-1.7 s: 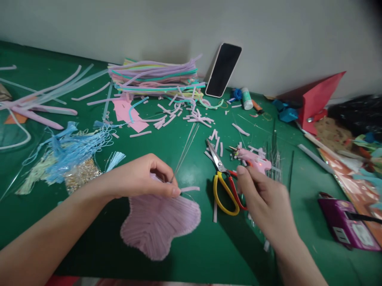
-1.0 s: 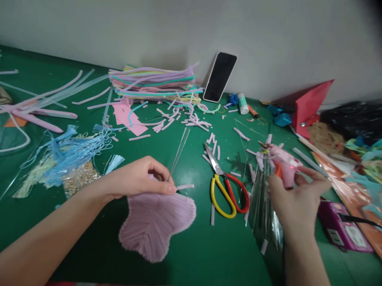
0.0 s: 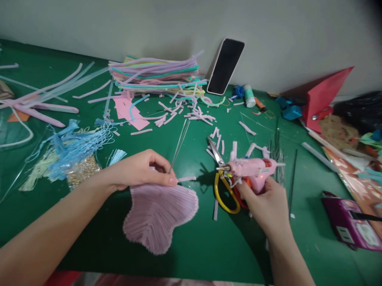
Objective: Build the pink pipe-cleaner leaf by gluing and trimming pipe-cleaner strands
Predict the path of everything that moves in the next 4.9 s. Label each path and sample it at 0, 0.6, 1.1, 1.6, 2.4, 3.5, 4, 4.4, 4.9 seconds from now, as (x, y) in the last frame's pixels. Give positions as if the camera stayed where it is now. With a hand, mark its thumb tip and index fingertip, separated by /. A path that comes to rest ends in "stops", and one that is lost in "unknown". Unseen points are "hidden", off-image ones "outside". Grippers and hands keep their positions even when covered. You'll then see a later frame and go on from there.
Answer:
pink pipe-cleaner leaf with wire stem: (159, 211) (158, 210) (158, 211) (158, 211) (158, 212) (167, 216) (172, 221) (171, 223) (171, 225)
pink hot glue gun: (254, 171) (238, 181) (237, 181) (236, 181) (258, 165) (251, 159) stops
left hand: (179, 185)/(172, 188) (180, 186)/(174, 189) (180, 186)/(173, 189) (180, 185)/(174, 188) (180, 187)/(174, 190) (186, 194)/(183, 191) (186, 193)/(181, 192) (189, 197)/(186, 193) (191, 203)/(187, 197)
right hand: (235, 181)/(244, 185) (230, 190)/(243, 201) (229, 191)/(241, 201) (230, 191)/(242, 201) (240, 174)/(258, 188) (197, 204)/(193, 186) (195, 200)/(198, 203) (192, 208)/(197, 206) (191, 208)/(195, 208)

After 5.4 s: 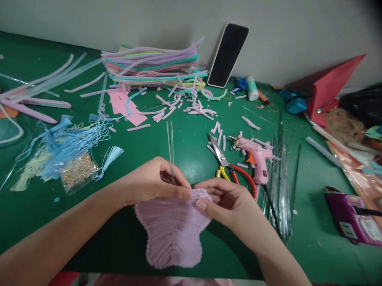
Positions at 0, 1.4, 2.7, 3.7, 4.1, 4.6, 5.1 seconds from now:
right hand: (196, 207)/(194, 194) (196, 196)/(195, 200) (199, 197)/(197, 200) (203, 193)/(201, 203) (204, 203)/(202, 205) (200, 208)/(200, 207) (197, 204)/(201, 204)

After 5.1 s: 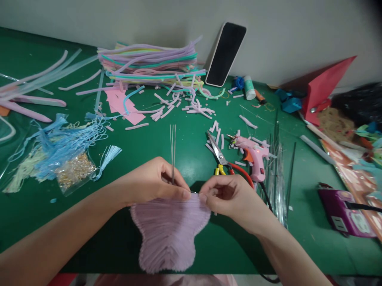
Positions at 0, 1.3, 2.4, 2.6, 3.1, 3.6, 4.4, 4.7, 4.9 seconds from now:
pink pipe-cleaner leaf with wire stem: (169, 229) (177, 223) (179, 209) (185, 196) (184, 195) (180, 204) (174, 216) (178, 192) (178, 168)
left hand: (194, 203)/(190, 198) (192, 188)/(192, 184) (196, 183)/(189, 182) (194, 175)/(190, 172) (193, 172)/(192, 160) (197, 176)/(195, 174) (198, 186)/(196, 181) (163, 129)/(184, 152) (141, 113)/(168, 136)
right hand: (197, 202)/(200, 202) (200, 190)/(200, 196) (194, 180)/(194, 182) (205, 171)/(206, 177) (211, 171)/(214, 164) (205, 170)/(204, 172) (203, 200)/(201, 185) (213, 192)/(214, 195) (207, 185)/(206, 184)

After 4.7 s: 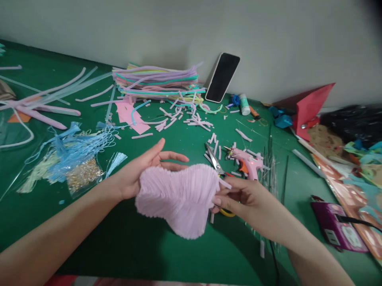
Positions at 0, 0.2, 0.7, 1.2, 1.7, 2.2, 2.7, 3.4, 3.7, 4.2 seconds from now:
pink pipe-cleaner leaf with wire stem: (179, 197) (180, 175) (179, 180) (177, 182) (195, 145) (185, 146) stops
left hand: (168, 140)/(185, 161) (150, 126)/(172, 146) (178, 159)/(179, 151) (180, 163)/(180, 155) (182, 167)/(193, 155) (193, 172)/(188, 162) (190, 171)/(185, 163) stops
right hand: (210, 198)/(211, 202) (205, 192)/(204, 191) (209, 201)/(203, 205) (198, 199)/(201, 206) (213, 173)/(208, 175) (200, 184)/(214, 186) (212, 180)/(209, 189) (220, 181)/(216, 192) (216, 184)/(213, 194) (213, 186)/(213, 187)

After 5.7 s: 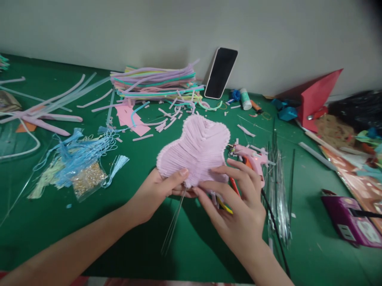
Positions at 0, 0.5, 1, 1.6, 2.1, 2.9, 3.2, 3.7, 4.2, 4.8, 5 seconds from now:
pink pipe-cleaner leaf with wire stem: (196, 153) (197, 153) (184, 135) (180, 163) (181, 164) (180, 166) (180, 165) (186, 169) (170, 210) (176, 202) (177, 203)
left hand: (192, 170)/(199, 165) (195, 173)/(200, 162) (180, 156)/(187, 160) (188, 174)/(188, 163) (191, 177)/(190, 162) (192, 178)/(190, 163) (192, 176)/(189, 160) (164, 143)/(170, 141) (198, 206)/(184, 194) (199, 198)/(192, 195) (207, 200)/(190, 192)
right hand: (203, 185)/(204, 187) (206, 184)/(206, 186) (210, 191)/(232, 167) (198, 190)/(196, 192) (193, 186)/(194, 195) (207, 181)/(205, 192) (206, 178)/(206, 193) (215, 183)/(211, 190) (205, 210)/(197, 208) (210, 186)/(207, 198) (209, 184)/(209, 192)

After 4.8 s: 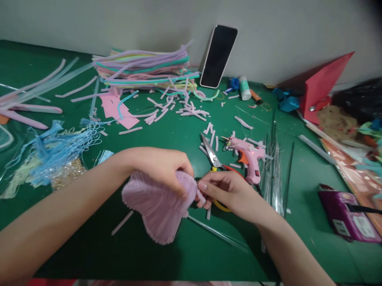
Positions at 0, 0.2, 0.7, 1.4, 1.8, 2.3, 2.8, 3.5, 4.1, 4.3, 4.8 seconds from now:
pink pipe-cleaner leaf with wire stem: (161, 203) (162, 204) (162, 204) (159, 205) (161, 206) (160, 203) (164, 200) (170, 186) (165, 192) stops
pink hot glue gun: (249, 155) (249, 155) (249, 155) (249, 155) (249, 155) (249, 155) (249, 155) (273, 147) (263, 160) (253, 162) (251, 164)
left hand: (187, 197)/(181, 194) (195, 199)/(179, 190) (195, 200)/(190, 197) (192, 203)/(181, 197) (195, 205)/(188, 197) (194, 200)/(189, 196) (185, 190)/(194, 175) (193, 169)/(193, 165) (193, 177)/(187, 173) stops
right hand: (199, 184)/(197, 197) (198, 182)/(198, 191) (194, 181)/(204, 193) (201, 184)/(204, 193) (202, 182)/(204, 191) (213, 182)/(210, 187) (247, 168)/(261, 168) (257, 160)/(278, 156) (247, 170)/(268, 181) (243, 173)/(264, 188) (246, 171)/(266, 191)

